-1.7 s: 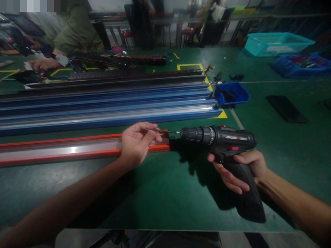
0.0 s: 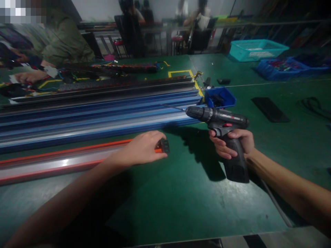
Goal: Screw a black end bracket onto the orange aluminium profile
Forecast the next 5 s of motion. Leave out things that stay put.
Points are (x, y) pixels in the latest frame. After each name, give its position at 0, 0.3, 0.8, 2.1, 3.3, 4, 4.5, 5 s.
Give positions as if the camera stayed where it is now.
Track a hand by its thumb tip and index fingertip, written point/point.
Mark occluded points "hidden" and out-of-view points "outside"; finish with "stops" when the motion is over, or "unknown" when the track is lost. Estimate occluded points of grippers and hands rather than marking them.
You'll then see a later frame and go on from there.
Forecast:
black cordless drill: (222, 122) (234, 123) (229, 128) (230, 124) (237, 130) (233, 134) (229, 140) (232, 135)
left hand: (167, 155)/(165, 143) (164, 152)/(164, 140) (163, 151)/(164, 139) (164, 149)/(165, 138) (159, 133)/(163, 136) stops
right hand: (231, 135)/(213, 134) (242, 136)/(225, 135) (239, 140)/(223, 142) (235, 133)/(224, 138) (242, 142)/(227, 142) (238, 147)/(222, 147) (236, 153)/(220, 153) (242, 149)/(225, 148)

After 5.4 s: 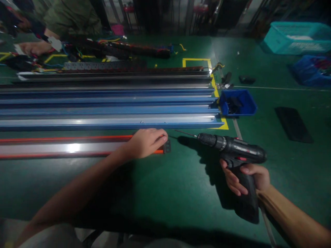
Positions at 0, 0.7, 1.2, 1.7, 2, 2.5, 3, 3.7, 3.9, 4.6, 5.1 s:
black cordless drill: (237, 152) (242, 154) (238, 155) (236, 157) (236, 156) (235, 158) (234, 158) (236, 159) (236, 159) (239, 156) (233, 160)
left hand: (166, 138)/(166, 139) (165, 136)/(165, 139) (164, 136)/(166, 139) (166, 136)/(166, 138) (168, 140)/(166, 138) (167, 140)/(167, 138) (169, 146)/(172, 134) (168, 145)/(167, 144) (168, 146)/(168, 145) (166, 138)/(169, 136) (168, 139)/(166, 140)
right hand: (243, 168)/(225, 163) (248, 171)/(227, 165) (246, 173)/(226, 170) (246, 174)/(226, 171) (245, 174)/(226, 172) (245, 176)/(226, 174) (245, 176)/(226, 175) (247, 176)/(227, 176) (246, 177)/(226, 177) (248, 173)/(228, 172) (244, 179)/(225, 178)

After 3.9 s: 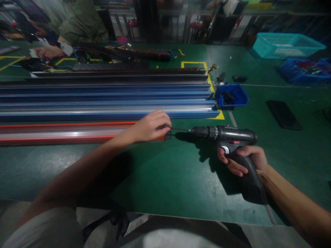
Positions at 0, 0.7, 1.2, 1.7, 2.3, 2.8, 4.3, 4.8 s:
left hand: (169, 129)/(169, 129) (168, 122)/(170, 122) (170, 124)/(167, 127) (169, 124)/(168, 127) (169, 124)/(168, 128) (169, 124)/(168, 128) (169, 124)/(165, 129) (169, 124)/(165, 129)
right hand: (240, 153)/(223, 154) (243, 150)/(225, 150) (239, 156)/(222, 156) (238, 156)/(221, 157) (236, 155)/(220, 156) (235, 154)/(220, 156) (230, 153)/(218, 157) (227, 153)/(219, 157)

